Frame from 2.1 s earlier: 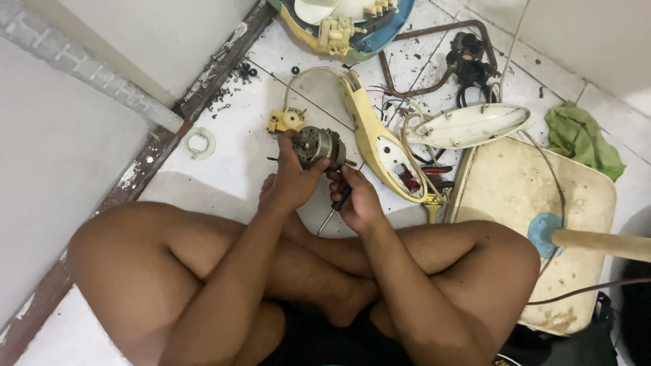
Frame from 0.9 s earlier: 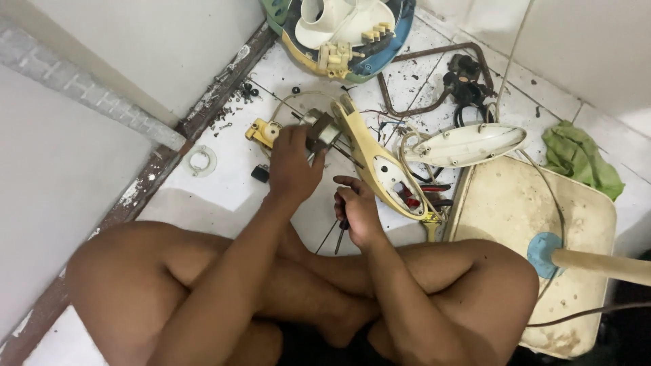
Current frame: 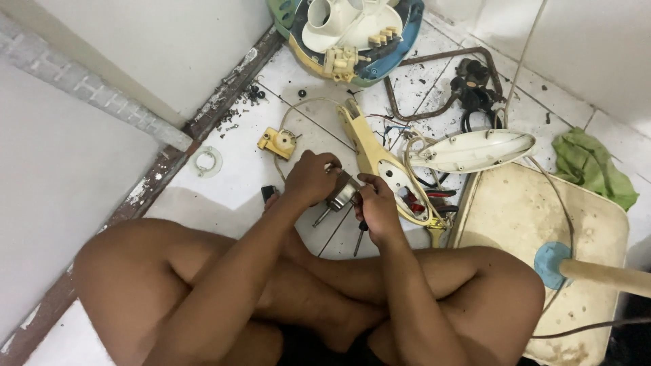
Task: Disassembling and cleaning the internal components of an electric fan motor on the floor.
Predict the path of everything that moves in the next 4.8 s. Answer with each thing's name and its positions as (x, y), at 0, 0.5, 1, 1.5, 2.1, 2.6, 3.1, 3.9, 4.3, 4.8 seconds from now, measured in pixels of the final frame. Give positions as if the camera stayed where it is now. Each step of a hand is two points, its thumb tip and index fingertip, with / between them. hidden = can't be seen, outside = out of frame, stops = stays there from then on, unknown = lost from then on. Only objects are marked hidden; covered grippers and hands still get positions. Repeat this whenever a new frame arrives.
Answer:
metal fan motor: (342, 190) (338, 183) (333, 177) stops
black-handled screwdriver: (364, 220) (364, 223) (357, 216) (370, 237) (368, 228) (383, 224) (381, 223) (376, 228) (372, 233) (326, 248)
reversible metal screwdriver shaft: (358, 244) (357, 248) (346, 240) (350, 266) (347, 250) hidden hidden hidden hidden (319, 253)
long motor screw: hidden hidden hidden (343, 212) (342, 214) (347, 217) (347, 219) (341, 204) (339, 203) (239, 136)
left hand: (336, 170)/(337, 167) (331, 160)/(332, 158) (311, 164)/(311, 161) (336, 215)/(333, 212) (334, 222)/(327, 220) (337, 229)/(331, 223) (334, 225)/(330, 222) (334, 211)/(330, 211) (333, 208)/(327, 208) (234, 141)/(236, 142)
right hand: (363, 188)/(358, 179) (360, 187)/(355, 186) (357, 183)/(354, 186) (373, 204)/(372, 193) (356, 216)/(361, 208) (356, 225)/(362, 217) (352, 225)/(360, 220) (407, 206)/(362, 199) (383, 197)/(357, 229) (325, 250)/(327, 245)

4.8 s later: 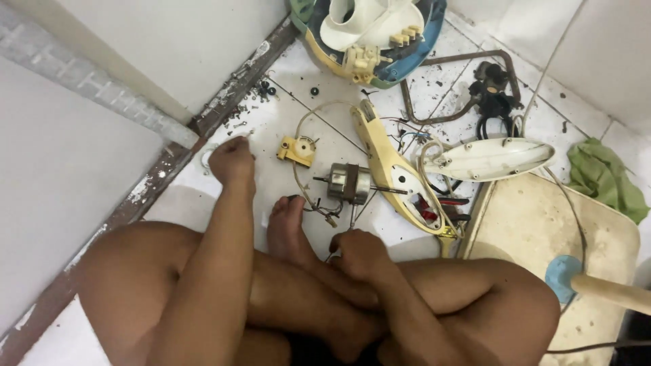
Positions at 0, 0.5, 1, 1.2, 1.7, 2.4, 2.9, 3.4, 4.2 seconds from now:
black-handled screwdriver: (337, 254) (346, 243) (356, 233) (363, 228) (417, 217) (392, 208) (384, 215) (381, 217) (372, 225)
reversible metal screwdriver shaft: (330, 259) hidden hidden hidden (376, 244) (331, 199) (324, 203) (330, 212) (351, 213)
left hand: (243, 140)/(244, 141) (271, 140)/(267, 138) (330, 243)/(329, 252) (337, 234)/(335, 243) (345, 249)/(351, 241) (343, 211)/(347, 213) (341, 214)/(345, 214) (351, 223)/(356, 223) (356, 217)/(357, 217)
right hand: (336, 257)/(337, 251) (328, 253)/(336, 249) (365, 244)/(356, 233) (376, 241)/(365, 233) (437, 202)/(437, 190) (417, 206)/(411, 198) (404, 206)/(396, 203) (404, 203)/(393, 208) (397, 201)/(374, 235)

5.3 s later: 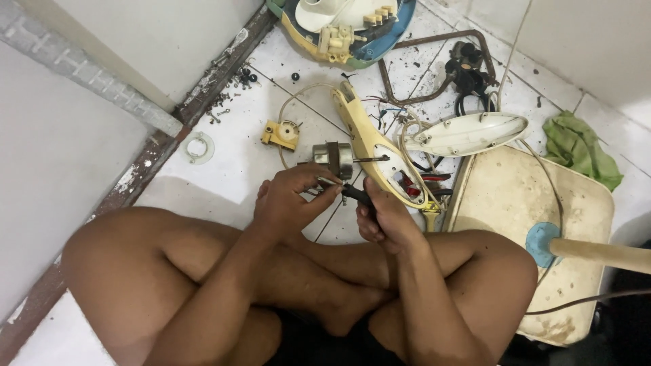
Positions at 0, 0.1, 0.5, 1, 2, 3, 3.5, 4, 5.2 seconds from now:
metal fan motor: (333, 160) (333, 160) (333, 160) (336, 159) (339, 162) (316, 166) (320, 166) (326, 169) (319, 163)
black-handled screwdriver: (357, 195) (360, 192) (376, 176) (396, 172) (399, 172) (394, 173) (380, 179) (356, 174) (336, 173)
reversible metal screwdriver shaft: (329, 181) (332, 182) (342, 185) (362, 171) (366, 172) (353, 175) (342, 179) hidden hidden
left hand: (335, 190)/(334, 188) (335, 192)/(336, 188) (339, 190)/(343, 180) (329, 187)/(322, 153) (323, 186)/(343, 139) (323, 190)/(325, 145) (330, 189)/(335, 147) (330, 193)/(337, 150) (323, 189)/(329, 146)
right hand: (372, 175)/(366, 211) (374, 174)/(365, 201) (379, 175)/(378, 177) (397, 168)/(401, 171) (400, 166)/(403, 165) (389, 172)/(399, 165) (369, 179)/(378, 170) (342, 179)/(354, 159) (339, 157)/(348, 156)

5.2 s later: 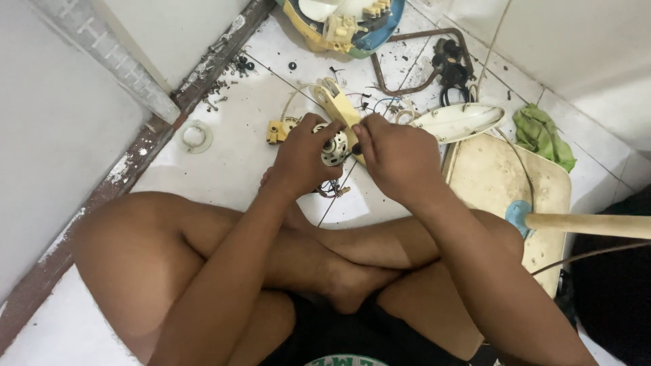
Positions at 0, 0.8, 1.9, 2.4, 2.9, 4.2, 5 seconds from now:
metal fan motor: (332, 145) (328, 144) (326, 143) (325, 144) (305, 144) (324, 154) (326, 161)
black-handled screwdriver: (359, 148) (362, 144) (361, 143) (366, 141) (371, 152) (361, 170) (359, 170)
reversible metal screwdriver shaft: hidden (347, 154) hidden (349, 150) (337, 153) (367, 158) (361, 157)
left hand: (335, 170)/(341, 129) (335, 168)/(340, 127) (337, 161)/(335, 126) (336, 166)/(335, 125) (319, 164)/(309, 123) (333, 169)/(320, 141) (326, 163)/(328, 160)
right hand: (365, 132)/(369, 133) (374, 143)/(367, 128) (350, 149)/(358, 130) (367, 146)/(357, 126) (370, 157)/(368, 141) (345, 167)/(344, 159) (345, 166)/(342, 161)

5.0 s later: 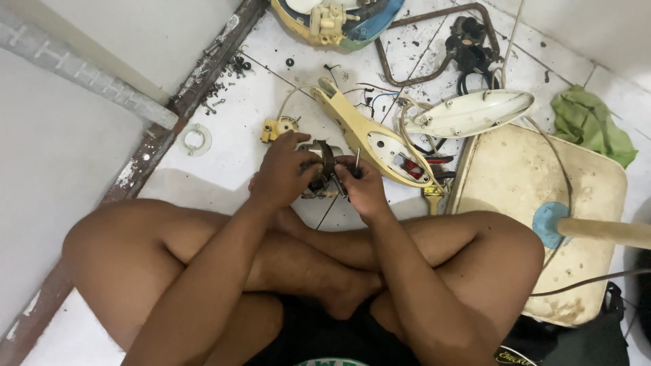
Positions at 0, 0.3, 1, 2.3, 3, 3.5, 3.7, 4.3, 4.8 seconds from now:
metal fan motor: (318, 163) (319, 163) (317, 164) (322, 166) (323, 167) (320, 174) (318, 169) (310, 171) (307, 170)
black-handled screwdriver: (356, 171) (357, 171) (352, 171) (352, 177) (394, 188) (361, 158) (345, 143) (328, 139) (339, 164)
reversible metal screwdriver shaft: (358, 157) (356, 156) (348, 157) (343, 162) (416, 151) (354, 142) (336, 133) (318, 131) (336, 145)
left hand: (316, 166)/(318, 162) (319, 164)/(318, 160) (316, 163)/(315, 162) (317, 160)/(314, 159) (316, 164)/(313, 160) (306, 193)/(300, 185) (306, 183)/(300, 181) (285, 180)/(282, 183) (288, 175)/(294, 177)
right hand: (339, 167)/(338, 161) (340, 165)/(339, 162) (337, 173)/(337, 166) (342, 177)/(337, 176) (396, 160)/(395, 151) (352, 158)/(348, 151) (343, 145)/(343, 138) (327, 141)/(331, 137) (322, 162)/(318, 163)

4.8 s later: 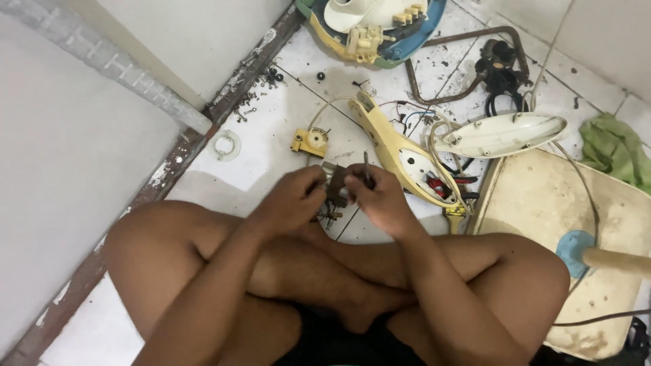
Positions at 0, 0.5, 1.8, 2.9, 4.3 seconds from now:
black-handled screwdriver: (368, 180) (377, 206) (413, 188) (253, 119) (387, 197)
reversible metal screwdriver shaft: (366, 161) (389, 182) (426, 151) (240, 112) (382, 187)
long motor screw: hidden (355, 190) hidden (143, 72) (359, 183)
left hand: (320, 189)/(324, 191) (344, 193)/(339, 201) (305, 142)/(310, 144) (152, 77)/(155, 84) (352, 176)/(354, 175)
right hand: (352, 178)/(347, 177) (366, 189)/(357, 190) (410, 159)/(402, 158) (249, 119)/(253, 115) (367, 181)/(367, 193)

